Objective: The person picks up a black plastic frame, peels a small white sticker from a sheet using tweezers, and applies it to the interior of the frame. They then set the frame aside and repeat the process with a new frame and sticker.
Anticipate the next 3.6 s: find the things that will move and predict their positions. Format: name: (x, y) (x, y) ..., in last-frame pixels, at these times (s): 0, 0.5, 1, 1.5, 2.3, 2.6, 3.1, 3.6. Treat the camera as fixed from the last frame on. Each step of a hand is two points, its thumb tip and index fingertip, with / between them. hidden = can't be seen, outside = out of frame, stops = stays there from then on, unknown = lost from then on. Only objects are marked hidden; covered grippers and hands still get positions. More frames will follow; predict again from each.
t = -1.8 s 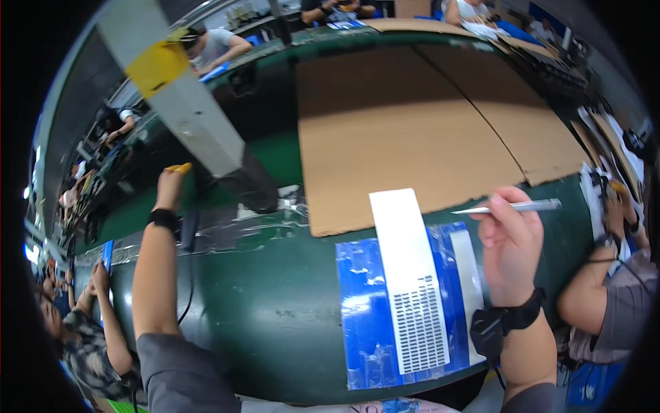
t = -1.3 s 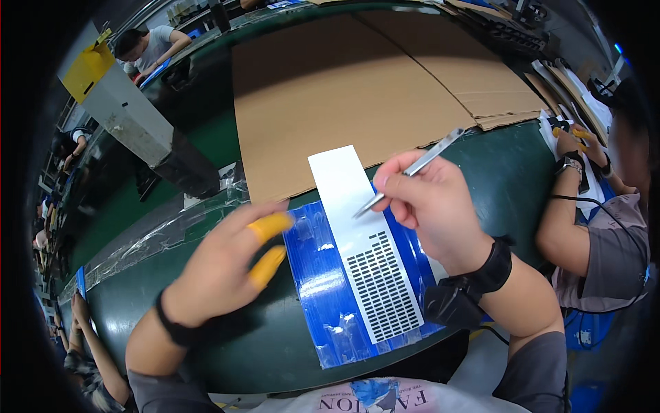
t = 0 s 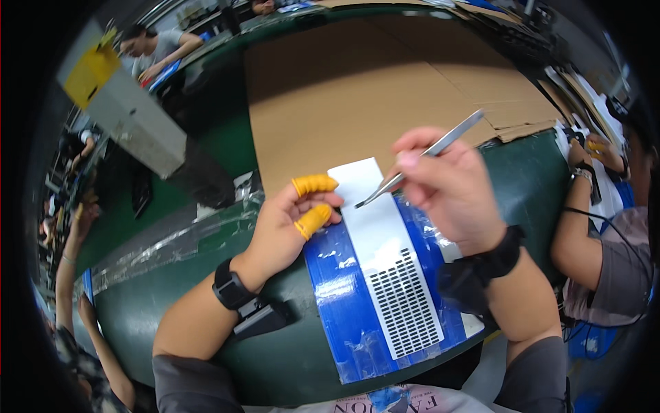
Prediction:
metal tweezers: (423, 158) (416, 166) stops
white sheet of black stickers: (388, 261) (388, 261) (390, 266) (394, 273) (386, 256) stops
small black sticker: (359, 204) (368, 203) (369, 204) (373, 205) (378, 206) (374, 205) stops
left hand: (326, 212)/(332, 188) (321, 210)/(319, 170) (336, 230)/(340, 190) (344, 227)/(353, 197) (341, 216)/(339, 172) (341, 221)/(349, 199) (342, 224)/(351, 199) (341, 228)/(350, 210)

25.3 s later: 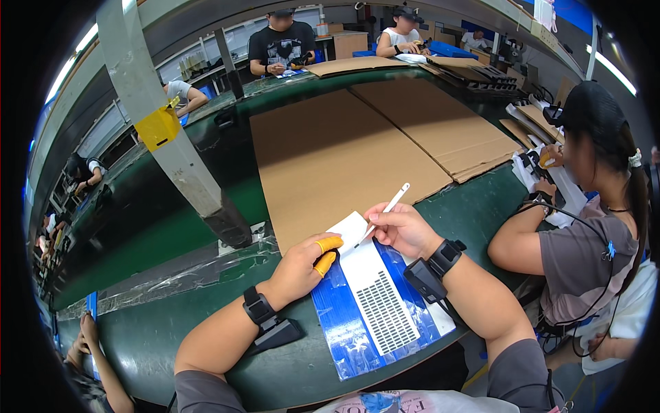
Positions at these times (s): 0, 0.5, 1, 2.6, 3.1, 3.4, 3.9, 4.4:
left hand: (333, 257)/(340, 245) (328, 255)/(328, 225) (328, 256)/(324, 223) (334, 263)/(339, 236) (334, 263)/(338, 239) (333, 262)/(337, 239) (333, 264)/(339, 243) (332, 261)/(336, 237)

